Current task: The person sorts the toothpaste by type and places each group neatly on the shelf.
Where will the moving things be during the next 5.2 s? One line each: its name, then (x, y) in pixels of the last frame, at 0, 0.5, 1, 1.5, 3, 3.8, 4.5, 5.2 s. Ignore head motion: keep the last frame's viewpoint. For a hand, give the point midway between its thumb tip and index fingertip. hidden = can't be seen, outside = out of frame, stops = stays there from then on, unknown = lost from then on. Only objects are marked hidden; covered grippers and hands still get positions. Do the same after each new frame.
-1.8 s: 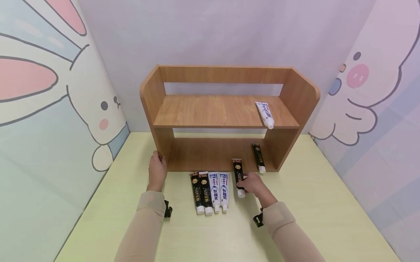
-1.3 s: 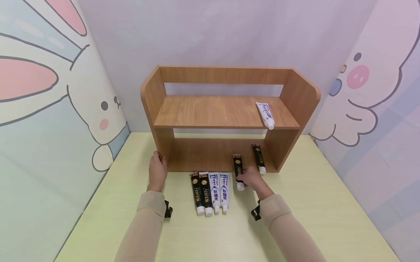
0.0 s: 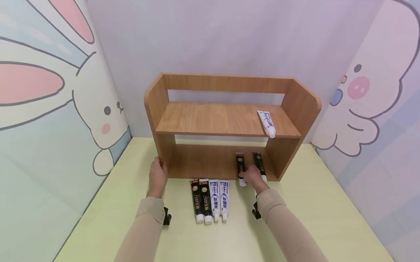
right hand: (244, 174) (243, 173) (243, 172) (242, 171) (243, 170) (240, 169) (234, 177) (229, 185)

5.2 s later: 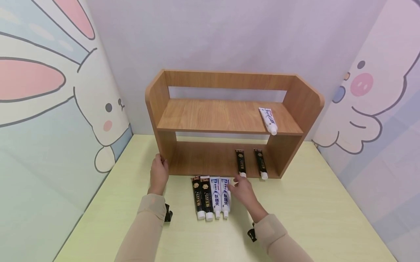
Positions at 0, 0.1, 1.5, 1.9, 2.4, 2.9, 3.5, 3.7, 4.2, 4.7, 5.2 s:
right hand: (230, 183) (230, 184) (228, 198) (225, 203) (226, 202) (225, 203) (227, 201) (228, 201) (229, 200) stops

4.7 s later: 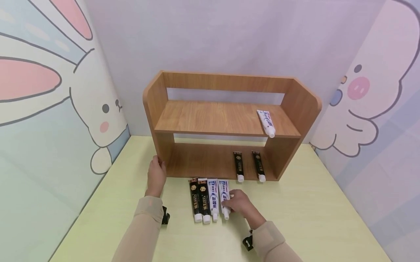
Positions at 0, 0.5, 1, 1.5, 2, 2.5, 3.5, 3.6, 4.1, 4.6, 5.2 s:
white and blue toothpaste tube: (224, 199) (226, 197) (227, 195) (229, 191) (231, 184) (232, 178) (235, 160) (236, 158) (236, 147) (236, 135) (236, 127)
right hand: (226, 202) (228, 200) (229, 198) (231, 193) (232, 188) (234, 181) (237, 163) (237, 161) (238, 148) (237, 136) (237, 127)

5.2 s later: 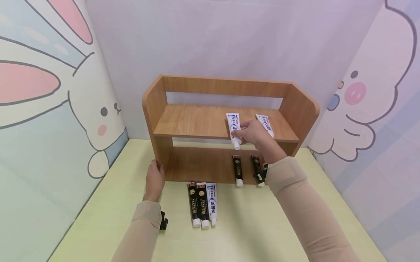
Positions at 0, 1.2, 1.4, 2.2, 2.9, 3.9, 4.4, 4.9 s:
right hand: (236, 131) (234, 130) (234, 130) (235, 129) (239, 126) (242, 132) (244, 142) (240, 156)

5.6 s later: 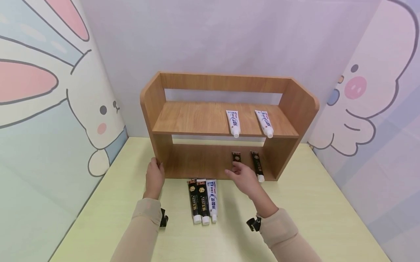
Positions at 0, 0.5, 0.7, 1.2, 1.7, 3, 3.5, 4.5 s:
right hand: (230, 168) (225, 175) (224, 177) (221, 184) (219, 190) (213, 206) (213, 207) (215, 203)

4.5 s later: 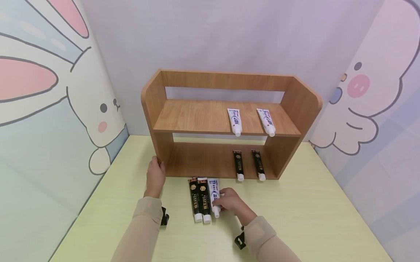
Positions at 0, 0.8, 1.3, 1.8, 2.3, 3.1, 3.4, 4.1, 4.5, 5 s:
white and blue toothpaste tube: (215, 196) (215, 192) (214, 185) (211, 179) (207, 171) (204, 148) (204, 140) (203, 126) (204, 124) (206, 121)
right hand: (216, 202) (216, 195) (215, 188) (212, 182) (208, 176) (205, 151) (205, 142) (202, 129) (202, 127) (204, 124)

